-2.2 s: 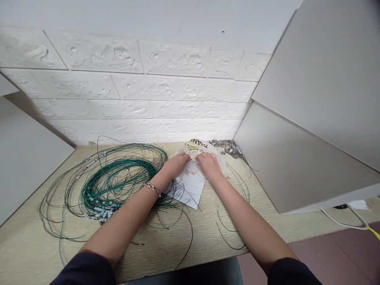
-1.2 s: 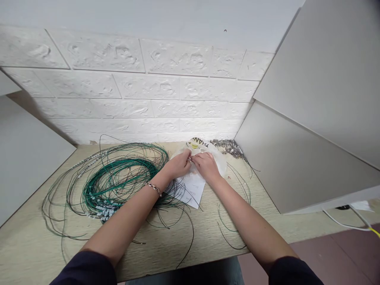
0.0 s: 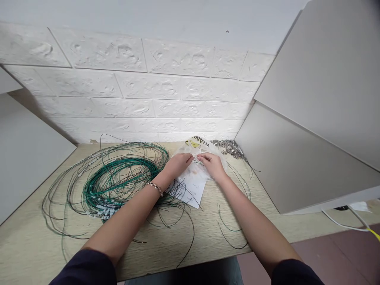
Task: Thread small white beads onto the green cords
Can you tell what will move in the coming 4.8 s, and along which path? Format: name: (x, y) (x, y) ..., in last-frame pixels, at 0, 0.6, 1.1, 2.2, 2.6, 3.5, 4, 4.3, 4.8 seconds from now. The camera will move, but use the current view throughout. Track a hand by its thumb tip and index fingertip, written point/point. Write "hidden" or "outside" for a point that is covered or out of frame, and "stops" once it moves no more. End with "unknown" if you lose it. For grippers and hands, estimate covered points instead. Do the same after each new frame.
right hand: (198, 158)/(196, 158) (199, 156)/(198, 159) (199, 157)/(196, 157) (200, 159)/(194, 152) (197, 158)/(195, 158) (188, 162)/(186, 159) (193, 160)/(191, 160) (203, 155)/(198, 154) (193, 159)/(191, 156)

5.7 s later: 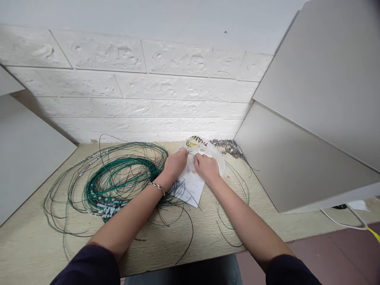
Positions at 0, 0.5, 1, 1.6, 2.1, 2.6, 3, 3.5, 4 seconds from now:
bundle of green cords with white beads: (119, 182) (119, 181) (119, 182) (118, 181) (118, 187) (119, 190) (122, 190) (122, 185) (120, 184)
left hand: (187, 153)/(185, 156) (188, 153)/(184, 154) (189, 154)/(186, 156) (190, 154)/(186, 151) (192, 150)/(190, 128) (124, 176)/(124, 167) (123, 196)/(122, 188) (119, 177)/(119, 177) (116, 172)/(117, 165)
right hand: (195, 158)/(197, 160) (199, 157)/(196, 155) (195, 158)/(193, 158) (195, 159)/(196, 146) (183, 152)/(181, 148) (175, 140)/(174, 137) (154, 173)/(151, 173) (134, 196)/(139, 200) (146, 173)/(147, 178)

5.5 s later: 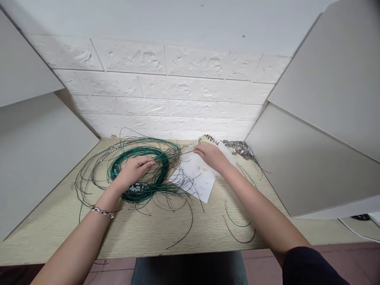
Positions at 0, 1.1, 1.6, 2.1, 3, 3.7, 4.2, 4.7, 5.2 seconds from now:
left hand: (156, 163)/(156, 166) (142, 160)/(145, 163) (136, 156)/(137, 157) (141, 162)/(143, 161) (139, 157)/(142, 158) (137, 156)/(142, 158) (135, 154)/(139, 155) (135, 153)/(139, 154) (153, 153)/(153, 142)
right hand: (194, 152)/(193, 153) (147, 183)/(155, 185) (150, 166)/(149, 170) (167, 151)/(167, 156) (136, 156)/(142, 156) (146, 152)/(148, 157) (152, 150)/(156, 152) (170, 158)/(174, 165) (188, 150)/(190, 158)

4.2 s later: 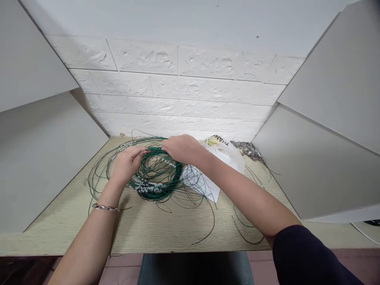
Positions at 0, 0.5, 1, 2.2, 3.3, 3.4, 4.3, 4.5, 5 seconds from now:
left hand: (147, 151)/(150, 153) (147, 151)/(150, 152) (164, 151)/(164, 141) (206, 152)/(201, 156) (203, 152)/(202, 155) (203, 152)/(201, 155) (205, 156)/(204, 157) (204, 156)/(204, 158) (202, 153)/(200, 154)
right hand: (164, 148)/(167, 151) (181, 156)/(185, 163) (199, 149)/(201, 157) (225, 152)/(218, 149) (225, 153)/(219, 148) (225, 154)/(218, 146) (208, 155)/(209, 155) (211, 154)/(210, 154) (226, 154)/(217, 146)

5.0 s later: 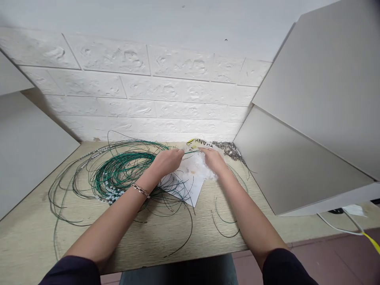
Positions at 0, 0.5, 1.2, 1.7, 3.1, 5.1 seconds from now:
bundle of green cords with white beads: (123, 173) (123, 174) (123, 174) (132, 176) (125, 180) hidden
left hand: (181, 157)/(180, 158) (182, 159)/(181, 161) (177, 154)/(178, 156) (143, 130)/(145, 118) (138, 170)/(140, 171) unknown
right hand: (207, 156)/(198, 149) (206, 154)/(197, 147) (202, 153)/(201, 155) (184, 157)/(188, 163) (138, 169)/(141, 164) (202, 155)/(197, 151)

